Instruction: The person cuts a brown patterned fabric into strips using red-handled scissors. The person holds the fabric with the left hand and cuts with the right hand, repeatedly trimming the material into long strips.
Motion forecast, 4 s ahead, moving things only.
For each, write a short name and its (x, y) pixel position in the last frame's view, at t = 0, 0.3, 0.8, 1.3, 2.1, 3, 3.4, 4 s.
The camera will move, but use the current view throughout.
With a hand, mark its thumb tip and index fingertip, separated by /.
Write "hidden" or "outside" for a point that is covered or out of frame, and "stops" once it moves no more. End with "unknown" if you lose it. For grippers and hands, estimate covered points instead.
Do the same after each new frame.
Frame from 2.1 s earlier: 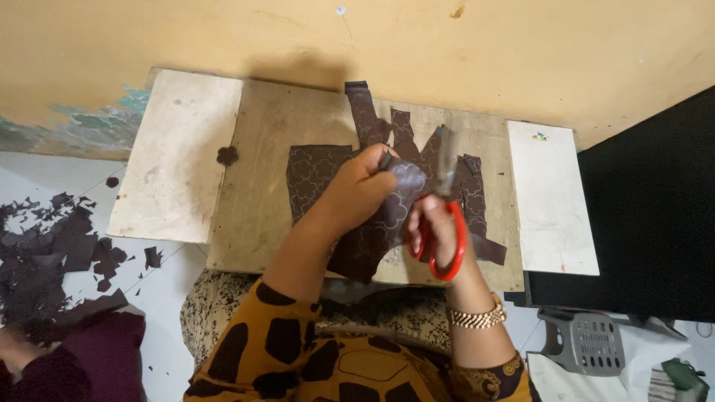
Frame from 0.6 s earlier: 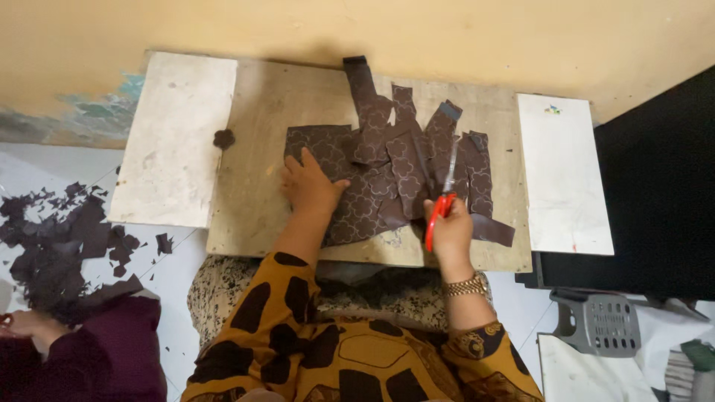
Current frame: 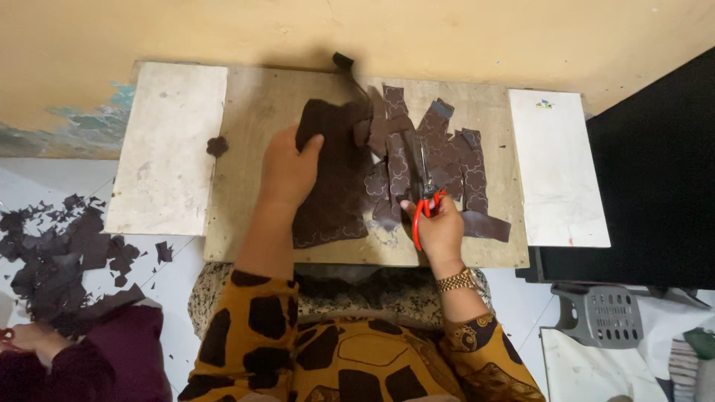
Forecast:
red-handled scissors: (427, 194) (431, 193) (484, 147) (510, 95) (491, 160) (457, 179) (521, 171) (429, 195)
brown flower-patterned fabric sheet: (333, 165) (334, 118) (358, 165) (338, 70) (327, 65) (321, 118) (377, 123) (267, 76)
left hand: (323, 132)/(315, 123) (298, 117)/(294, 104) (308, 118)/(313, 102) (289, 158)/(328, 92) (354, 131)/(384, 119) (351, 143)/(375, 129) (357, 186)/(366, 187) (318, 118)/(348, 113)
right hand: (399, 194)/(423, 202) (406, 184)/(421, 194) (442, 168)/(435, 125) (438, 98)/(453, 55) (450, 159)/(444, 160) (411, 183)/(413, 163) (467, 161)/(481, 139) (390, 206)/(392, 196)

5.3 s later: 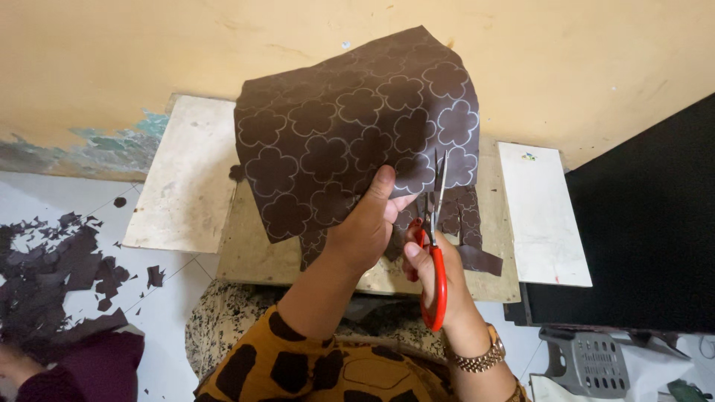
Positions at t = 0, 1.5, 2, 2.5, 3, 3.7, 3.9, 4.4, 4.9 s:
brown flower-patterned fabric sheet: (357, 132) (363, 147) (363, 145) (365, 145) (370, 148) (374, 156) (375, 157) (376, 162) (383, 158)
left hand: (385, 168)/(402, 141) (399, 185)/(400, 169) (396, 186)/(397, 170) (398, 186)/(401, 174) (399, 188)/(401, 173) (404, 200)/(402, 191) (403, 198)/(402, 190) (409, 201)/(409, 195) (416, 198)/(418, 193)
right hand: (411, 246)/(406, 245) (411, 244)/(410, 255) (413, 245)/(419, 261) (410, 245)/(416, 259) (417, 247)/(421, 263) (412, 247)/(408, 256) (412, 245)/(409, 256) (416, 246)/(409, 254) (419, 239)/(418, 254)

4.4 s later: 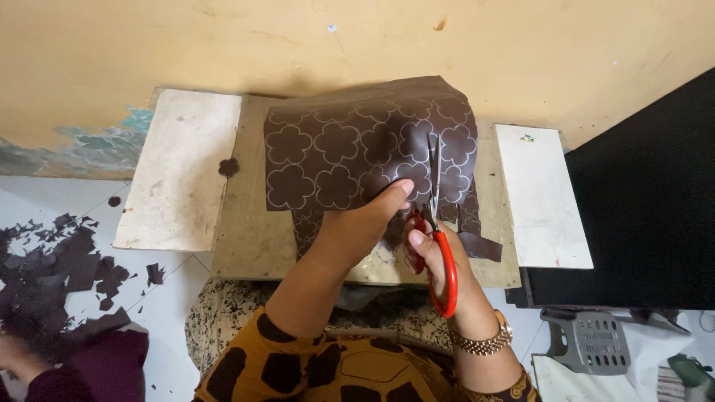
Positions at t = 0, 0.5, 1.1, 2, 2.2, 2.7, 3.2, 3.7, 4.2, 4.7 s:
red-handled scissors: (432, 224) (438, 221) (441, 219) (445, 216) (444, 215) (451, 216) (450, 215) (446, 214) (445, 218) (441, 217)
brown flower-patterned fabric sheet: (370, 145) (376, 141) (383, 148) (390, 152) (390, 152) (403, 154) (398, 154) (392, 154) (391, 150) (379, 149)
left hand: (406, 185)/(406, 179) (413, 182)/(415, 176) (417, 184)/(414, 175) (429, 184)/(433, 220) (427, 186)/(429, 226) (434, 195)/(440, 220) (431, 194)/(435, 221) (423, 194)/(426, 208) (415, 196)/(420, 195) (400, 194)/(403, 189)
right hand: (414, 233)/(408, 242) (418, 226)/(417, 241) (422, 218)/(414, 240) (428, 211)/(416, 242) (423, 214)/(415, 239) (429, 224)/(418, 238) (430, 224)/(420, 238) (426, 221)/(418, 234) (423, 223)/(423, 230) (419, 225)/(427, 241)

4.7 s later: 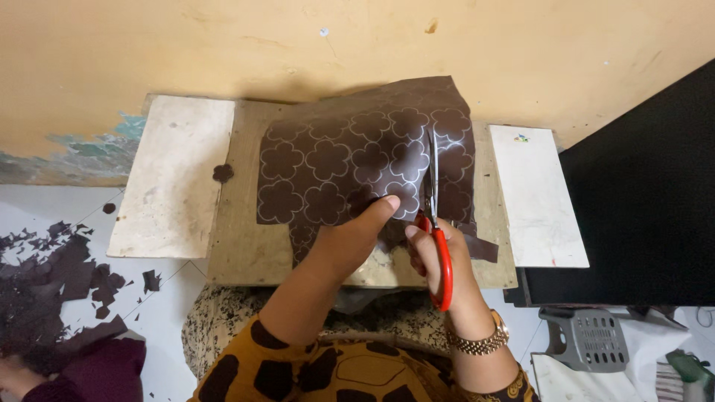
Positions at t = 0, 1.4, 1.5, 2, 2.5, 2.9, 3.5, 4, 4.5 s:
red-handled scissors: (432, 222) (402, 234) (398, 232) (420, 225) (431, 226) (436, 223) (445, 218) (459, 220) (469, 240)
brown flower-patterned fabric sheet: (369, 156) (365, 138) (375, 154) (376, 157) (375, 154) (384, 150) (399, 152) (413, 155) (406, 151)
left hand: (390, 201)/(394, 195) (358, 195)/(364, 176) (360, 201)/(369, 190) (377, 219)/(383, 218) (380, 220)/(387, 224) (388, 210)/(401, 209) (401, 217)/(392, 241) (422, 240)/(413, 225) (344, 155)/(349, 123)
right hand: (411, 230)/(419, 246) (404, 231)/(375, 268) (403, 231)/(391, 278) (400, 233)/(389, 247) (411, 234)/(410, 247) (416, 231)/(408, 239) (421, 220)/(405, 235) (432, 223)/(420, 236) (455, 244)/(440, 242)

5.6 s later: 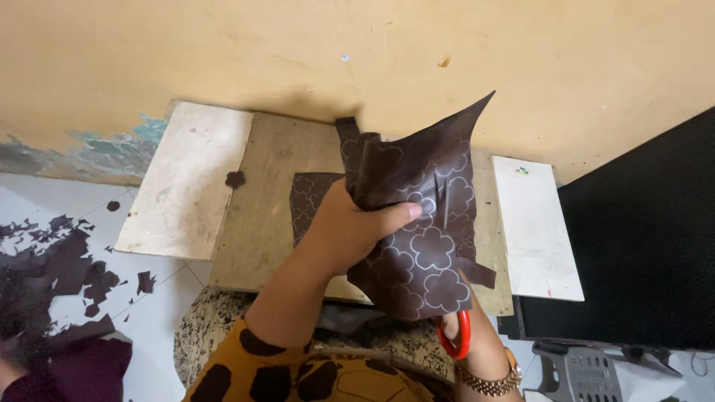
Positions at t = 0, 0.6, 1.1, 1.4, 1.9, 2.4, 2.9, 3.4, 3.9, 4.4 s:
red-handled scissors: (452, 301) (448, 301) (447, 295) (434, 270) (429, 266) (435, 267) (433, 268) (432, 264) stops
brown flower-patterned fabric sheet: (413, 212) (414, 209) (404, 208) (400, 219) (393, 216) (402, 220) (402, 224) stops
left hand: (414, 213)/(409, 190) (412, 211)/(410, 188) (401, 204)/(400, 185) (396, 216)/(394, 193) (386, 205)/(388, 190) (397, 209)/(396, 199) (394, 203)/(396, 207) (393, 208)/(392, 211) (399, 207)/(400, 208) (396, 209)/(401, 208)
right hand: (431, 287)/(419, 273) (421, 282)/(411, 281) (418, 275)/(405, 274) (410, 275)/(394, 265) (403, 275)/(390, 272) (409, 274)/(395, 263) (405, 267)/(391, 263) (411, 266)/(393, 269) (411, 261)/(397, 261) (407, 265)/(393, 263)

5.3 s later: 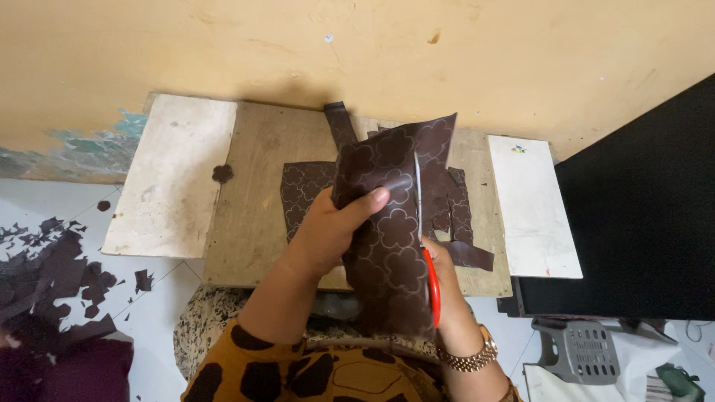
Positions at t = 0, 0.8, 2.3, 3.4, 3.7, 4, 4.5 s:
red-handled scissors: (425, 245) (418, 249) (422, 248) (437, 183) (435, 183) (428, 197) (431, 237)
brown flower-patterned fabric sheet: (392, 217) (388, 214) (387, 233) (414, 234) (414, 235) (401, 238) (398, 247)
left hand: (380, 197)/(389, 190) (381, 190)/(380, 180) (390, 205)/(393, 199) (410, 205)/(414, 192) (408, 204)/(409, 190) (396, 205)/(401, 199) (399, 212)/(403, 206)
right hand: (398, 252)/(386, 248) (394, 255)/(381, 248) (399, 245)/(386, 243) (400, 252)/(388, 251) (399, 250)/(388, 250) (401, 244)/(390, 244) (404, 243)/(394, 234)

